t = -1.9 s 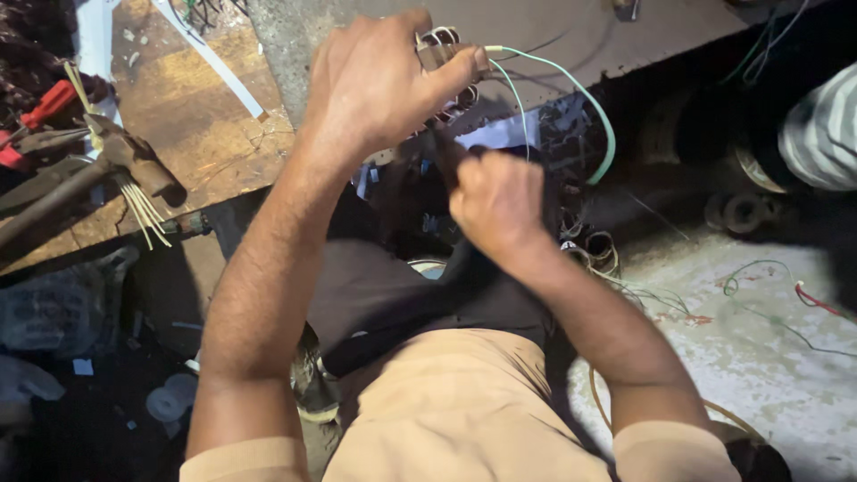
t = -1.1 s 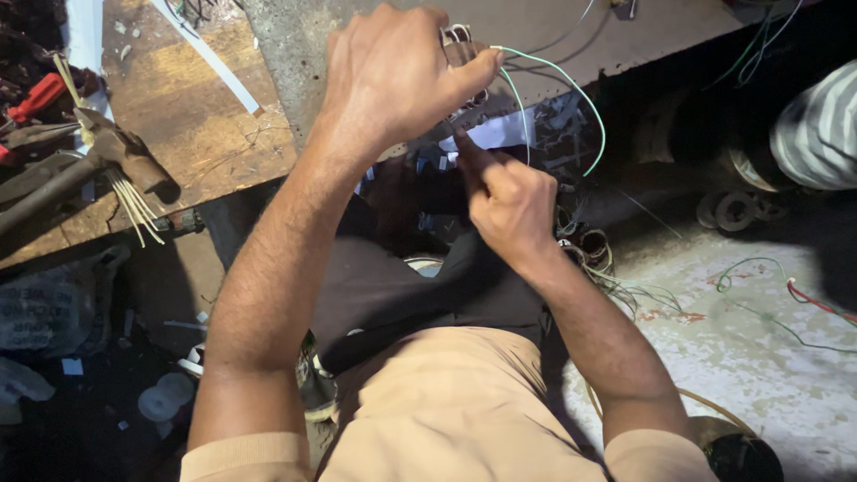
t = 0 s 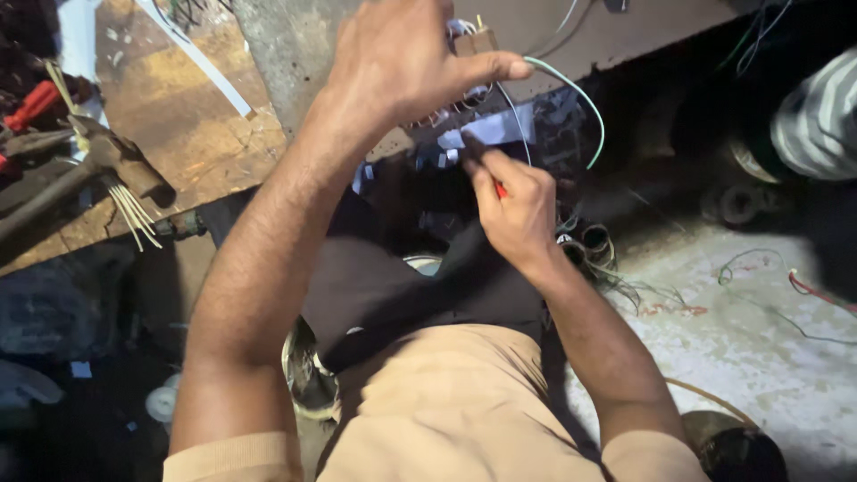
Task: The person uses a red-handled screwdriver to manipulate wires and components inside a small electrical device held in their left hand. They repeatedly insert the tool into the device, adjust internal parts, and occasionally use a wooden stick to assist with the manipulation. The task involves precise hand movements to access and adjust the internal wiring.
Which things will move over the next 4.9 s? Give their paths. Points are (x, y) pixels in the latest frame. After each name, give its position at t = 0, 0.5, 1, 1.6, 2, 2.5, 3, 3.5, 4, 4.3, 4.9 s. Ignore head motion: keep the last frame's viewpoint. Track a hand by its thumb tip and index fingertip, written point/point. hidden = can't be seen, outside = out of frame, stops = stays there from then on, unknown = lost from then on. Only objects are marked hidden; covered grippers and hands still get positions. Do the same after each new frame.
small brown-core stator with green leads: (449, 70) (452, 70) (454, 67) (458, 69) (457, 70) (466, 69) (457, 70) (457, 71) (452, 67) (434, 70) (413, 71)
red-handled screwdriver: (498, 187) (487, 187) (493, 184) (499, 179) (498, 184) hidden hidden hidden hidden (524, 197) (439, 237)
left hand: (520, 76)/(443, 39) (522, 76)/(441, 46) (518, 73)/(457, 26) (522, 69)/(462, 16) (526, 71)/(458, 25) (531, 70)/(462, 27) (521, 66)/(465, 16) (525, 73)/(469, 13) (522, 59)/(459, 25) (412, 21)/(427, 12) (461, 40)/outside
right hand: (469, 163)/(466, 148) (461, 164)/(457, 135) (466, 157)/(452, 133) (479, 161)/(472, 137) (477, 163)/(468, 127) (469, 154)/(461, 129) (493, 168)/(477, 140) (492, 171)/(485, 158) (474, 157)/(466, 141) (498, 170)/(504, 139) (421, 237)/(411, 214)

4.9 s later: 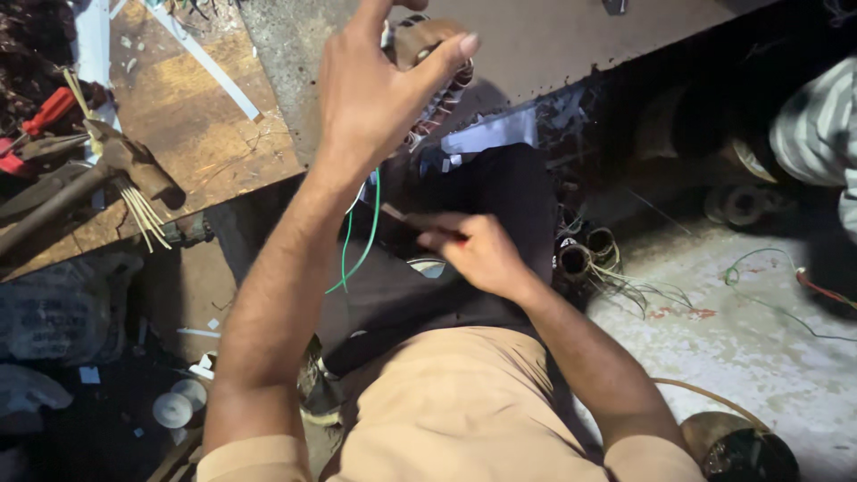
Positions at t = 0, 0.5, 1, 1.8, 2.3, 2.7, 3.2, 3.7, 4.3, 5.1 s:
small brown-core stator with green leads: (426, 74) (425, 82) (429, 80) (438, 80) (434, 83) (434, 83) (435, 78) (448, 74) (457, 73) (440, 84)
red-handled screwdriver: (449, 237) (485, 188) (490, 187) (497, 191) (501, 194) (500, 194) (498, 194) (497, 194) (489, 195) (480, 195)
left hand: (473, 42)/outside (450, 62)/(407, 39) (454, 69)/(405, 57) (464, 76)/(412, 56) (463, 75)/(412, 54) (468, 73)/(417, 54) (475, 64)/(426, 44) (489, 62)/(442, 27) (503, 63)/(452, 34) (499, 89)/(426, 57)
right hand: (431, 237)/(421, 214) (456, 169)/(450, 140) (460, 167)/(453, 140) (456, 171)/(436, 141) (472, 174)/(464, 158) (464, 171)/(446, 133) (452, 179)/(446, 165) (472, 169)/(462, 137) (471, 168)/(460, 148) (454, 173)/(451, 148)

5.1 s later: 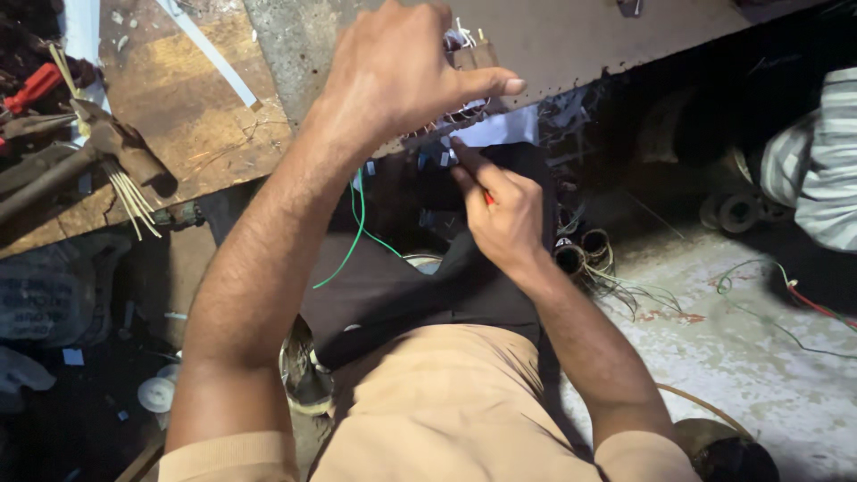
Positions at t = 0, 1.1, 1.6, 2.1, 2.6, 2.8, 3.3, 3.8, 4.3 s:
small brown-core stator with green leads: (451, 80) (450, 79) (440, 78) (398, 68) (379, 62) (383, 59) (425, 67) (652, 224) (602, 244)
red-handled screwdriver: (485, 195) hidden (480, 204) (466, 195) (430, 214) (441, 225) (499, 257) (585, 244) (635, 237)
left hand: (512, 89)/(439, 53) (510, 82)/(444, 40) (493, 72)/(433, 28) (408, 11)/(389, 8) (376, 10)/(367, 32) (386, 10)/(375, 25) (434, 41)/(445, 31) (534, 41)/(537, 43) (475, 14)/(473, 21)
right hand: (460, 171)/(458, 146) (452, 168)/(451, 157) (459, 189)/(456, 151) (447, 193)/(443, 187) (401, 212)/(395, 212) (415, 227)/(410, 234) (476, 257)/(466, 258) (718, 201)/(694, 216) (629, 217)/(614, 228)

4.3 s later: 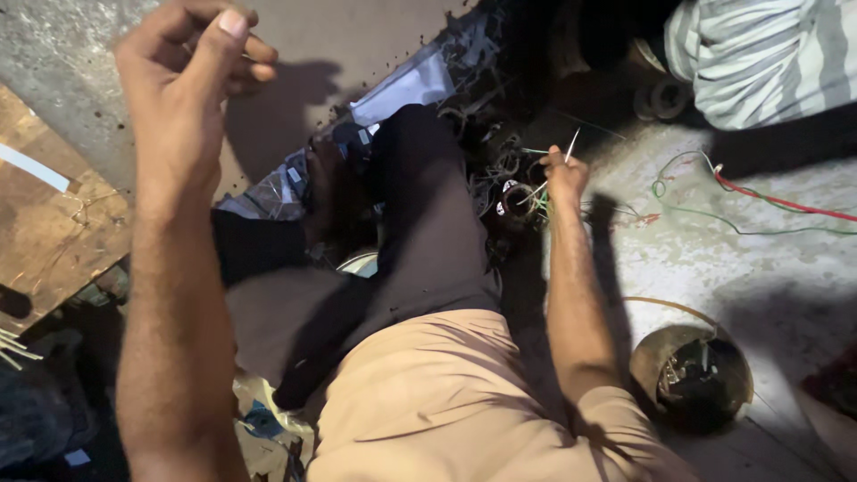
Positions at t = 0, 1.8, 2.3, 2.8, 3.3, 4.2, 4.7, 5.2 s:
gray-core stator with copper windings: hidden outside (176, 83) (182, 85) (145, 80) (148, 36) (178, 35) (165, 38)
red-handled screwdriver: (566, 158) (494, 146) (440, 127) outside outside stops
thick wooden stick: outside outside outside outside outside (294, 101) (396, 215) (246, 131)
left hand: (232, 14)/(243, 20) outside (77, 0)/outside (97, 3)/outside (85, 37)/outside outside outside outside
right hand: (552, 141)/(543, 156) (478, 140)/(486, 146) (424, 108)/(424, 94) outside outside (353, 144)/(365, 107) (349, 185)/(363, 148) (346, 196)/(336, 176)

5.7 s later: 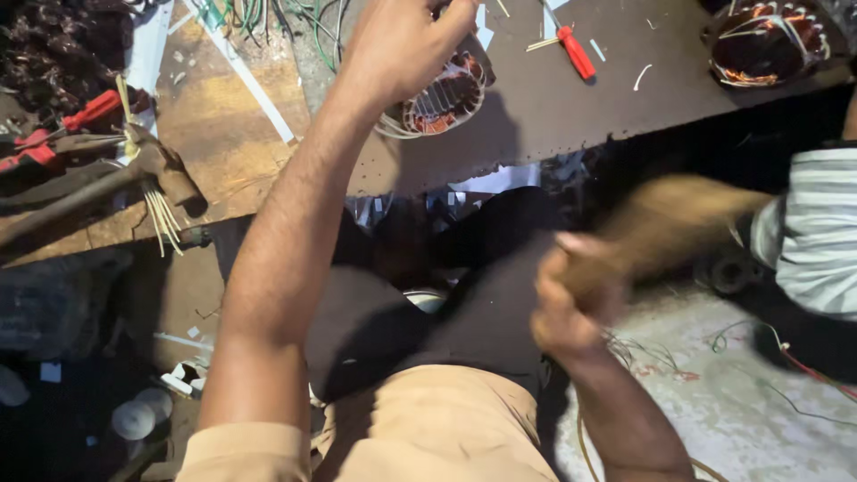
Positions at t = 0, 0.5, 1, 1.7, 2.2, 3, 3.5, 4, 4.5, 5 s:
gray-core stator with copper windings: (434, 83) (461, 94) (450, 102) (453, 96) (422, 109) (416, 135) (403, 133) stops
red-handled screwdriver: (570, 44) (570, 44) (570, 44) (570, 44) (570, 44) (570, 44) (551, 41) (541, 104) (530, 175) (557, 70)
thick wooden stick: (652, 230) (592, 193) (752, 439) (714, 285) (652, 265) (579, 289) (515, 63) (515, 63) (487, 93) (527, 55)
left hand: outside/(448, 9) (477, 105)/(479, 37) (495, 18)/(474, 43) (492, 15)/(477, 31) (433, 34)/(443, 53) (400, 93)/(420, 90) (364, 98)/(391, 82) (355, 93)/(380, 74) (350, 91)/(373, 80) (431, 97)/(399, 47)
right hand: (538, 268)/(556, 230) (560, 248)/(561, 225) (663, 367)/(671, 329) (599, 322)/(597, 283) (556, 326)/(567, 297) (490, 280)/(506, 255) (533, 61)/(558, 35) (600, 1)/(611, 13) (509, 165)/(525, 142) (541, 60)/(554, 30)

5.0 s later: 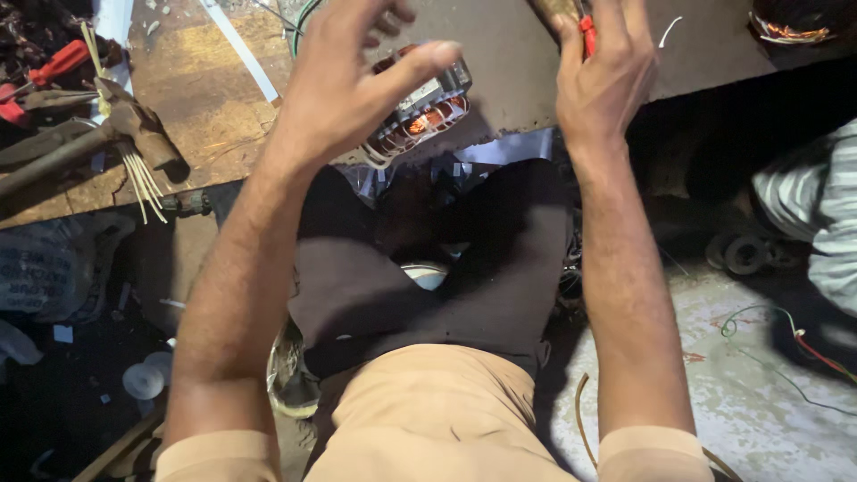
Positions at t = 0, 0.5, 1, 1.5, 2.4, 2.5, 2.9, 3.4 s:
red-handled screwdriver: (588, 35) (489, 206) hidden hidden hidden hidden hidden hidden
thick wooden stick: (556, 16) (589, 57) stops
left hand: (446, 63)/(414, 5) (500, 94)/(465, 46) (502, 93)/(466, 50) (507, 90)/(462, 53) (507, 86)/(459, 65) stops
right hand: (570, 24)/outside (470, 188)/(464, 165) (452, 181)/(441, 151) (458, 193)/(440, 152) (457, 178)/(448, 145) (460, 181)/(447, 145) (475, 175)/(448, 143) (476, 171)/(447, 140)

